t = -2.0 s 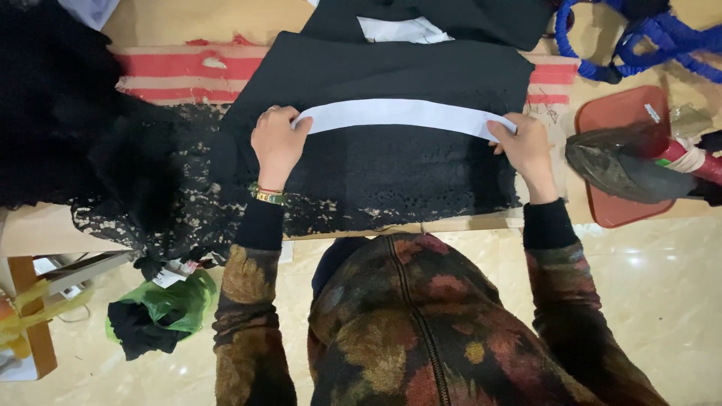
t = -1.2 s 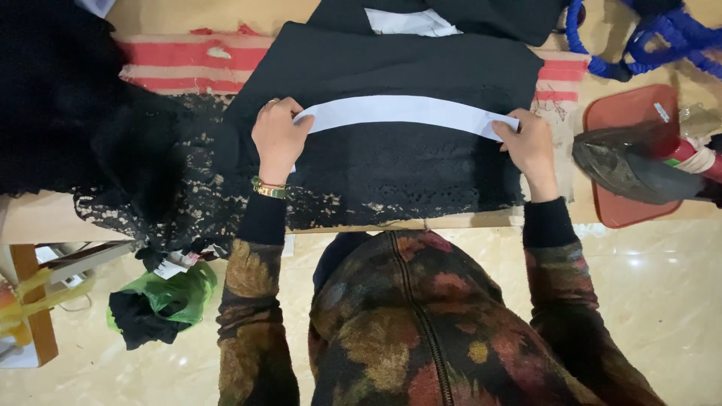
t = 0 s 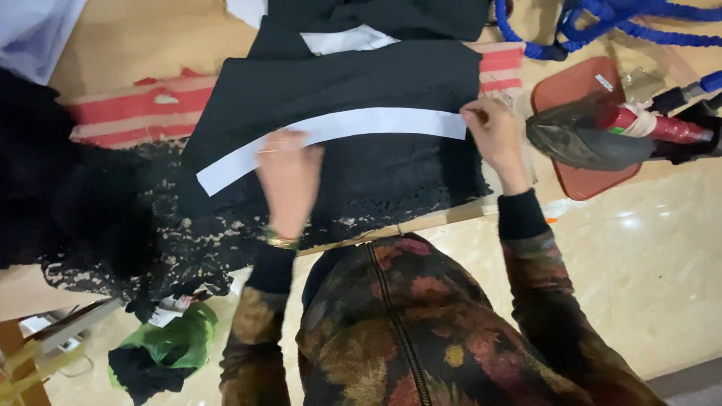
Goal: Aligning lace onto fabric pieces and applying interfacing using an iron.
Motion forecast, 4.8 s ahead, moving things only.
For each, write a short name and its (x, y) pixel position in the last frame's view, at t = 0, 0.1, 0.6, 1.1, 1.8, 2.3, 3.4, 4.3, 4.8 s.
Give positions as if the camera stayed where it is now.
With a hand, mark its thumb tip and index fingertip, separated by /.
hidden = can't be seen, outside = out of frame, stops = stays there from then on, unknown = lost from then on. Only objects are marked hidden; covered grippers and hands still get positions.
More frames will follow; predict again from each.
white pressing cloth: (347, 41) (347, 41) (347, 41) (347, 41) (347, 41) (347, 41) (347, 41) (442, 136) (517, 211)
loose black fabric piece: (395, 16) (395, 16) (395, 16) (395, 16) (395, 16) (395, 16) outside (453, 1) (453, 1)
left hand: (314, 148)/(304, 139) (373, 157)/(367, 139) (417, 160)/(413, 135) (417, 163)/(415, 135) (334, 170)/(299, 143) (288, 172)/(245, 155) (293, 196)/(256, 173) (331, 227)/(310, 200) (330, 263)/(323, 227)
right hand: (466, 109)/(465, 106) (454, 106)/(455, 102) (523, 82)/(523, 83) (519, 124)/(518, 111) (406, 161)/(407, 125) (390, 121)/(393, 82) outside unknown

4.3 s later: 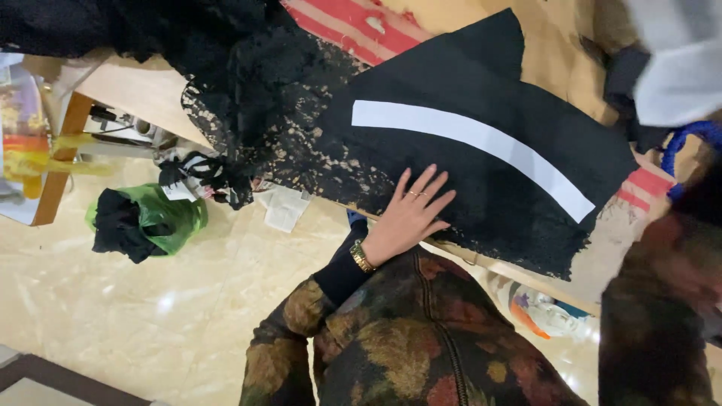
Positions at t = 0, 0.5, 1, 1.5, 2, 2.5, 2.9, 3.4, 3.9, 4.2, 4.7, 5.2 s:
white pressing cloth: (596, 216) (628, 315) (549, 313) (539, 337) (526, 308) (540, 323) (572, 340) (567, 230) (554, 219) (545, 218) stops
left hand: (454, 223)/(456, 191) (501, 257)/(519, 224) (576, 334)/(571, 323) (517, 341)/(554, 333) (550, 354)/(557, 351) (502, 276)/(507, 274) (546, 298)/(540, 289) (560, 166)/(541, 169) (566, 183)/(585, 150) (559, 221)/(582, 190) (559, 224)/(576, 190) (558, 216)/(576, 191)

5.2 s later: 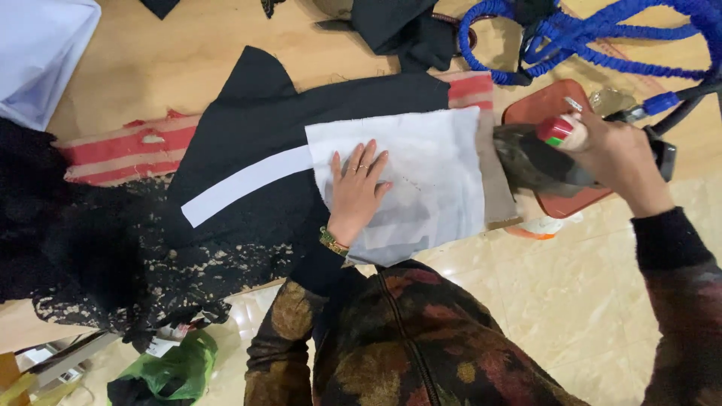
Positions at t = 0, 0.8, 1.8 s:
steam iron with red handle: (578, 153) (572, 116) (421, 149)
left hand: (391, 183)/(386, 153) (386, 185)/(382, 160) (355, 183)/(333, 165)
right hand: (556, 144)/(578, 124) (547, 95)/(602, 52) (383, 156)/(404, 125)

